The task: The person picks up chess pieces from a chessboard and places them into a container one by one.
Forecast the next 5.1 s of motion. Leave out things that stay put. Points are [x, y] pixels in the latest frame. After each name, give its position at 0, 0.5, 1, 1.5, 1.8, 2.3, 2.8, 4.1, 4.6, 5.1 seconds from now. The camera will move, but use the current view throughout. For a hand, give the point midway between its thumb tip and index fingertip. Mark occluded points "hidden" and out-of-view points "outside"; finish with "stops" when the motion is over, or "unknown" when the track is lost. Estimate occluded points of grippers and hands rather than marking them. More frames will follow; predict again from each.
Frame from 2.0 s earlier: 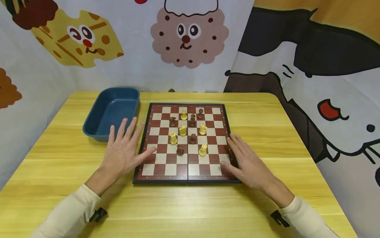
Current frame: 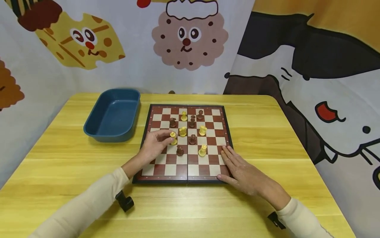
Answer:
tall cream chess piece: [173, 138] [173, 139] [168, 130] [154, 126] [146, 124] [130, 119] [112, 113] [128, 126] stops
left hand: [175, 136] [175, 136] [168, 126] [155, 121] [147, 119] [130, 113] [113, 107] [131, 111] [147, 113] [160, 115]

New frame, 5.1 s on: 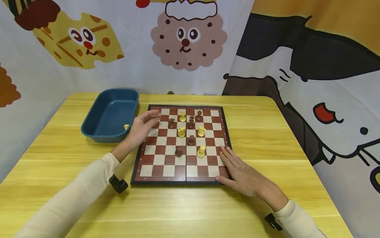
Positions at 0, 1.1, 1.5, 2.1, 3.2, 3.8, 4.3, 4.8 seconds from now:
dark brown chess knight: [172, 123] [172, 124] [172, 124] [165, 118] [139, 115] [116, 113] [127, 106] [127, 106]
left hand: [158, 115] [173, 120] [173, 120] [168, 114] [141, 108] [121, 104] [117, 105] [124, 108]

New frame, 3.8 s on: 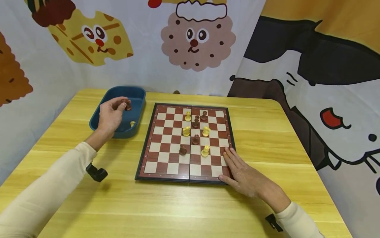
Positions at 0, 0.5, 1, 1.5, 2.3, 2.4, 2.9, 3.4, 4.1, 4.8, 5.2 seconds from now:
dark brown chess knight: [128, 106] [139, 99] stops
dark brown chess piece: [183, 151] [183, 151] [183, 151] [183, 151] [183, 151] [183, 151] [183, 151] [183, 151] [183, 147] [173, 139] [163, 131]
left hand: [128, 101] [125, 101] [131, 105] [142, 106] [165, 124] [169, 130] [184, 146] [187, 150] [186, 145] [175, 137] [164, 130]

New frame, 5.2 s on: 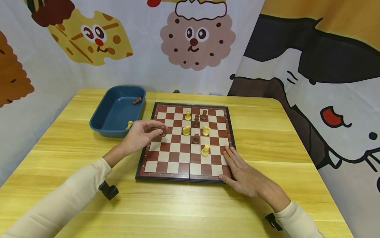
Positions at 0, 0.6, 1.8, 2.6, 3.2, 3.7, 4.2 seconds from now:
dark brown chess piece: [163, 131] [144, 120] [129, 125] stops
left hand: [164, 129] [145, 116] [119, 101] [131, 108] [146, 110] [162, 113] [173, 118]

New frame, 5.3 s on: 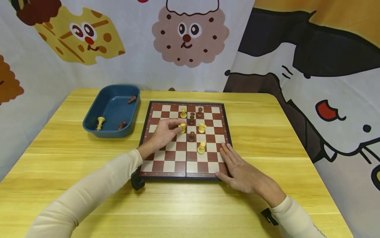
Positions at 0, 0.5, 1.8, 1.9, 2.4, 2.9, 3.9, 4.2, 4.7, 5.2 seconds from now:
cream chess knight: [182, 128] [182, 128] [161, 115] [159, 114] [147, 109] [131, 104] [123, 125] stops
left hand: [185, 125] [185, 125] [163, 111] [160, 110] [148, 104] [131, 100] [127, 100] [133, 98] [149, 100] [167, 107]

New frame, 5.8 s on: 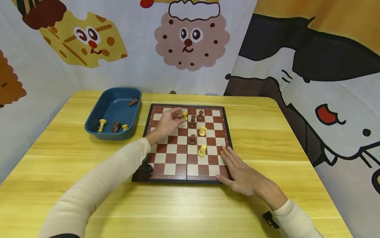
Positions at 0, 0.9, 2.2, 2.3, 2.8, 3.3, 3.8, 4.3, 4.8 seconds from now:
small cream chess pawn: [185, 116] [185, 116] [180, 110] [180, 110] [172, 109] [162, 105] [150, 103] [130, 103] [122, 108]
left hand: [184, 113] [187, 114] [183, 108] [182, 108] [174, 107] [164, 102] [151, 100] [131, 100] [122, 104]

